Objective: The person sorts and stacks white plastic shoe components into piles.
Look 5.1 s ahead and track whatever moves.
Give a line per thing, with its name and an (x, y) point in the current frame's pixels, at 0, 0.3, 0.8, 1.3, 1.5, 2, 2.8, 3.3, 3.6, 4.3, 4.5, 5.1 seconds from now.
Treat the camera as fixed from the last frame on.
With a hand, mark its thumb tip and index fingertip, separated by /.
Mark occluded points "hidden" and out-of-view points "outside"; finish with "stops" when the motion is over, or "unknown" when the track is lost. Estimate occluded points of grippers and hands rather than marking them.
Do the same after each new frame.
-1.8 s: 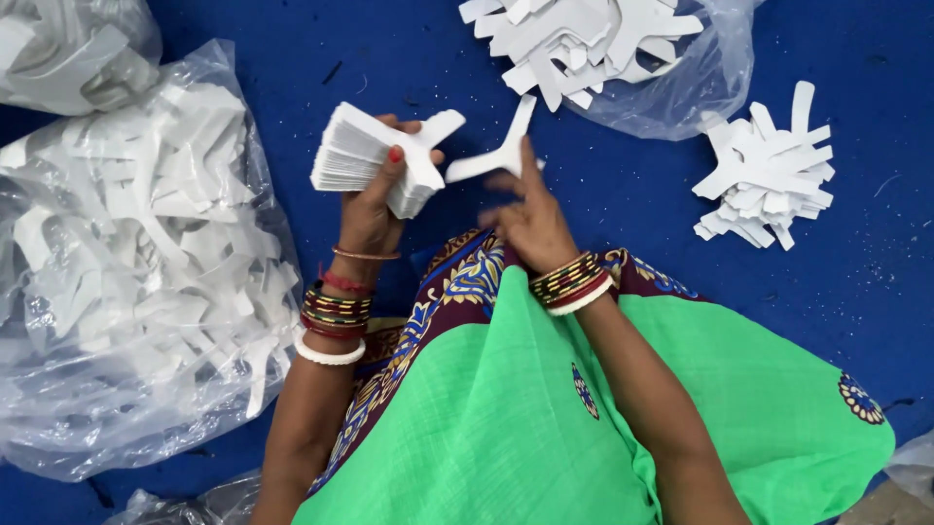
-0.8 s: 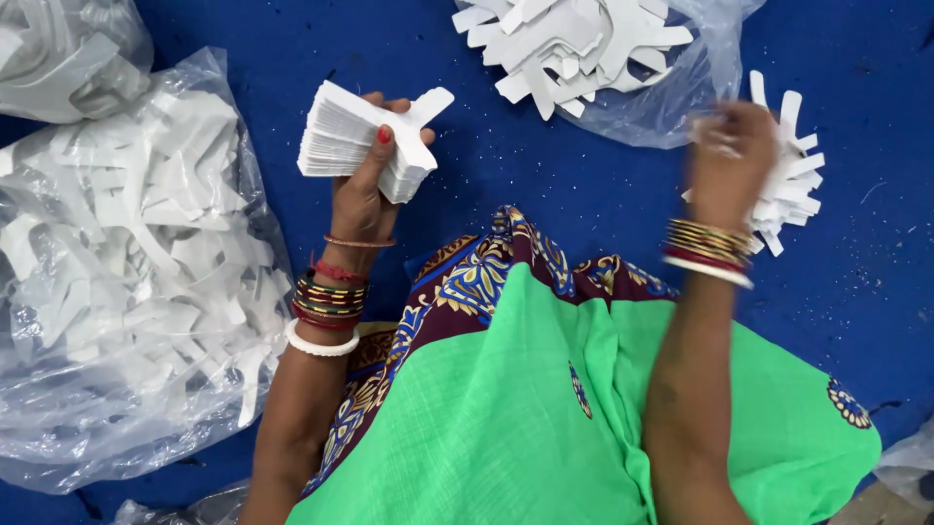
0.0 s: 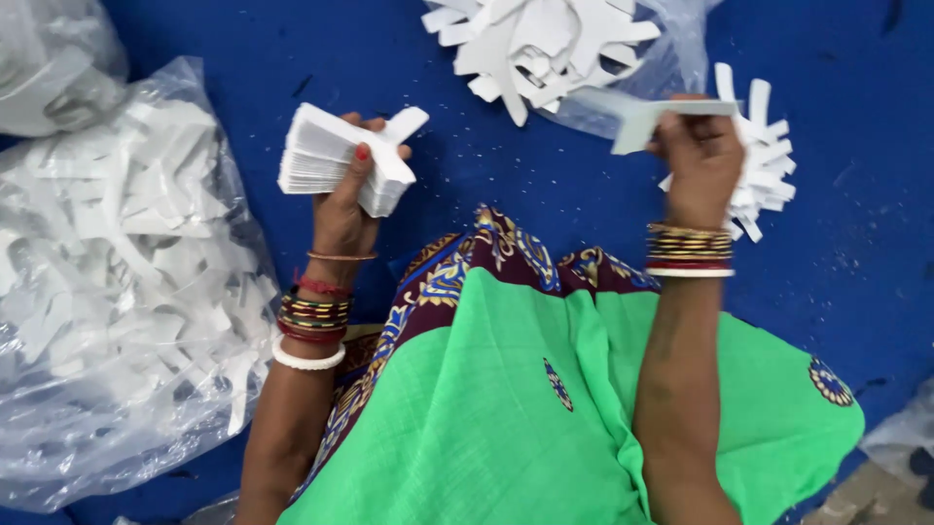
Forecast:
stack of white Y-shaped plastic pieces: (347, 157) (361, 157) (350, 162) (350, 165) (352, 165) (350, 163) (353, 164) (376, 168) (369, 175) (355, 172) (364, 173) (354, 173)
white Y-shaped plastic piece: (642, 117) (789, 160) (751, 148) (751, 148) (751, 148) (751, 148) hidden hidden hidden hidden hidden hidden
white Y-shaped plastic piece: (489, 51) (489, 51) (516, 57) (536, 85) (587, 111) (646, 92) (771, 143) (771, 143) (771, 143) (771, 143) hidden hidden
white Y-shaped plastic piece: hidden hidden hidden hidden hidden hidden (564, 39) (459, 120) (408, 161) (387, 163) (398, 163) (386, 159)
white Y-shaped plastic piece: hidden hidden hidden hidden hidden hidden hidden (618, 24) (618, 24) (614, 65) (744, 83) (761, 143)
left hand: (364, 151)/(358, 121) (378, 150)/(370, 118) (364, 153)/(356, 124) (365, 156)/(358, 127) (366, 157)/(360, 127) (365, 154)/(358, 124) (369, 156)/(360, 126) (397, 165)/(389, 129) (387, 167)/(383, 134) (371, 166)/(378, 144) (379, 168)/(385, 144) (372, 164)/(369, 137)
right hand: (664, 117)/(671, 104) (819, 169)/(838, 160) (542, 79)/(550, 63) (541, 112)/(545, 87) (592, 125)/(601, 98) (671, 105)/(685, 95) (554, 60)/(581, 30) (483, 137)/(479, 132) (457, 146)/(465, 140) (603, 103)/(607, 90) (716, 122)/(712, 114) (758, 152)/(767, 148)

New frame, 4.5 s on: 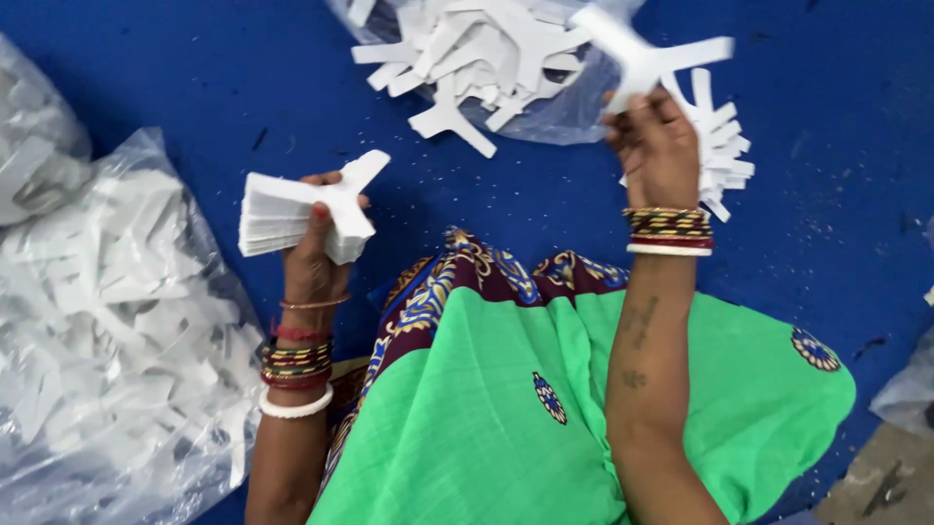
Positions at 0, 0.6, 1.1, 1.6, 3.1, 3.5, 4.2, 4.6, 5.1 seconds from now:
stack of white Y-shaped plastic pieces: (306, 211) (296, 214) (290, 216) (330, 215) (316, 214) (324, 213) (309, 217) (304, 215) (295, 217)
white Y-shaped plastic piece: (339, 195) (326, 194) (319, 195) hidden hidden hidden hidden hidden hidden
white Y-shaped plastic piece: (447, 115) (447, 115) (434, 116) (377, 215) (340, 210) hidden hidden hidden hidden
white Y-shaped plastic piece: (642, 64) (684, 114) (669, 116) (669, 116) (669, 116) (669, 116) (669, 116) (669, 116) hidden
white Y-shaped plastic piece: (534, 39) (534, 39) (534, 39) (534, 39) (502, 89) (367, 198) (347, 206) (340, 204) (332, 205)
white Y-shaped plastic piece: hidden hidden hidden hidden hidden hidden (504, 18) (500, 32) (535, 79)
left hand: (319, 205)/(323, 180) (311, 202)/(306, 176) (302, 205)/(301, 179) (352, 216)/(354, 181) (336, 206)/(335, 179) (346, 210)/(340, 176) (330, 216)/(323, 181) (321, 212)/(319, 181) (312, 209)/(306, 178)
right hand: (635, 102)/(630, 96) (689, 122)/(697, 117) (448, 132)/(462, 121) (421, 198)/(411, 190) (489, 118)/(501, 79) (359, 222)/(344, 190) (510, 19)/(532, 12) (503, 27)/(518, 30) (537, 81)/(550, 75)

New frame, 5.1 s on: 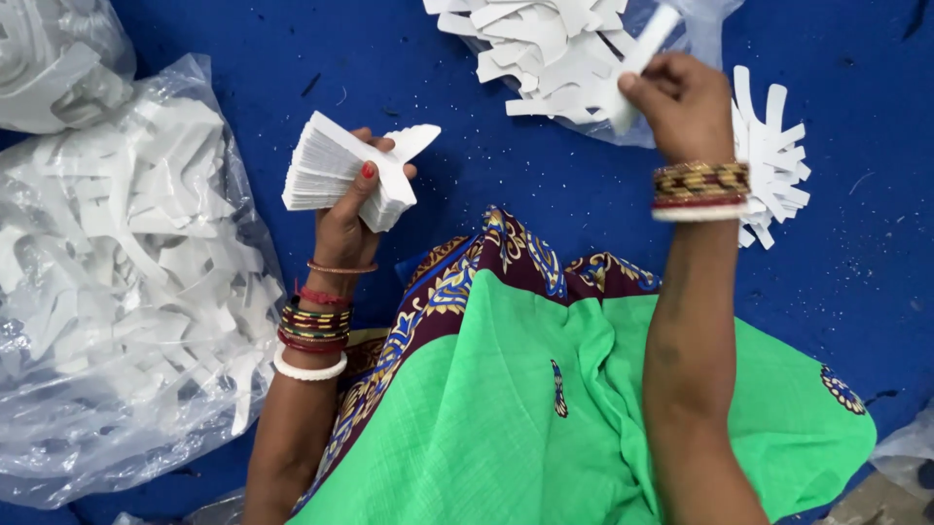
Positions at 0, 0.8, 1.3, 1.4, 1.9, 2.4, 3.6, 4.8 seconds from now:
stack of white Y-shaped plastic pieces: (352, 172) (367, 167) (360, 171) (364, 171) (379, 172) (407, 171) (400, 176) (377, 171)
white Y-shaped plastic piece: (625, 76) (769, 140) (769, 140) (769, 140) hidden hidden hidden hidden
white Y-shaped plastic piece: hidden hidden outside (583, 14) (668, 100) (612, 131) (437, 170) (414, 169)
left hand: (372, 167)/(369, 134) (387, 166)/(384, 132) (379, 169)/(377, 135) (383, 169)/(381, 135) (398, 171)/(396, 138) (428, 174)/(429, 146) (431, 179)/(436, 151) (398, 169)/(406, 152)
right hand: (627, 79)/(641, 75) (690, 81)/(691, 79) (569, 31)/outside (588, 46)/(597, 20) (677, 117)/(685, 88) (627, 145)/(635, 118) (454, 179)/(481, 184) (555, 80)/(595, 48)

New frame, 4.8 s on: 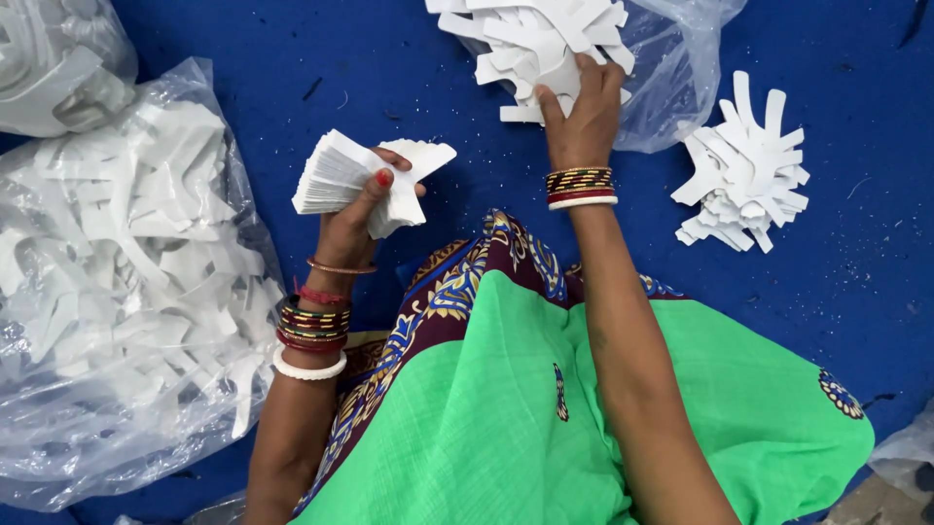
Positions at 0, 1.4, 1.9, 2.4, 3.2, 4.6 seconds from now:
stack of white Y-shaped plastic pieces: (365, 178) (367, 180) (391, 176) (363, 180) stops
white Y-shaped plastic piece: (560, 76) (587, 124) (551, 134) (744, 142) (744, 142) hidden
white Y-shaped plastic piece: hidden (536, 50) (536, 50) (536, 50) (563, 53) (744, 147)
left hand: (386, 175)/(394, 158) (387, 174)/(395, 157) (409, 170)/(419, 154) (380, 171)/(388, 153) (378, 170)/(385, 151) (385, 174)/(388, 155)
right hand: (541, 89)/(579, 57) (595, 114)/(593, 77) (571, 128)/(567, 99) (767, 143)/(802, 128) (586, 90)/(592, 73) (551, 72)/(580, 42)

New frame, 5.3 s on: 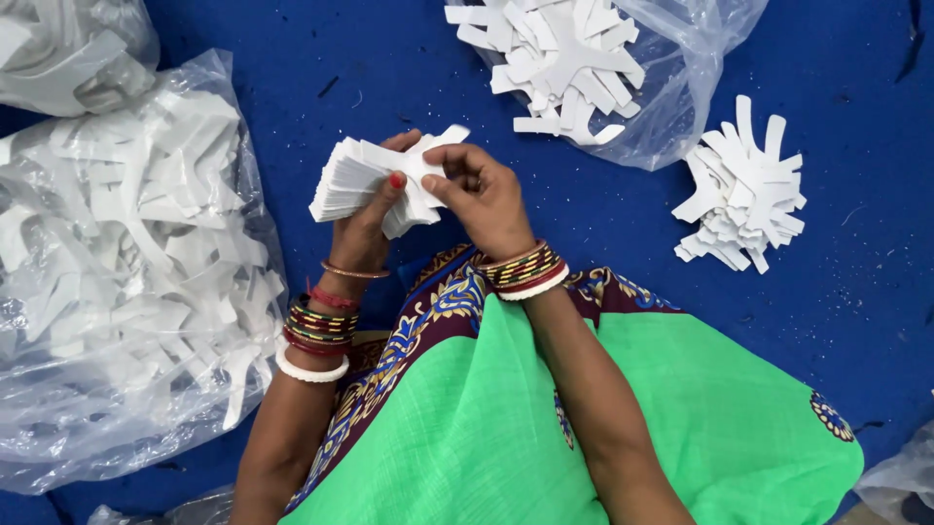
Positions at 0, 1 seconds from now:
white Y-shaped plastic piece: (572, 57) (604, 109)
right hand: (431, 178)/(432, 157) (619, 120)/(632, 94)

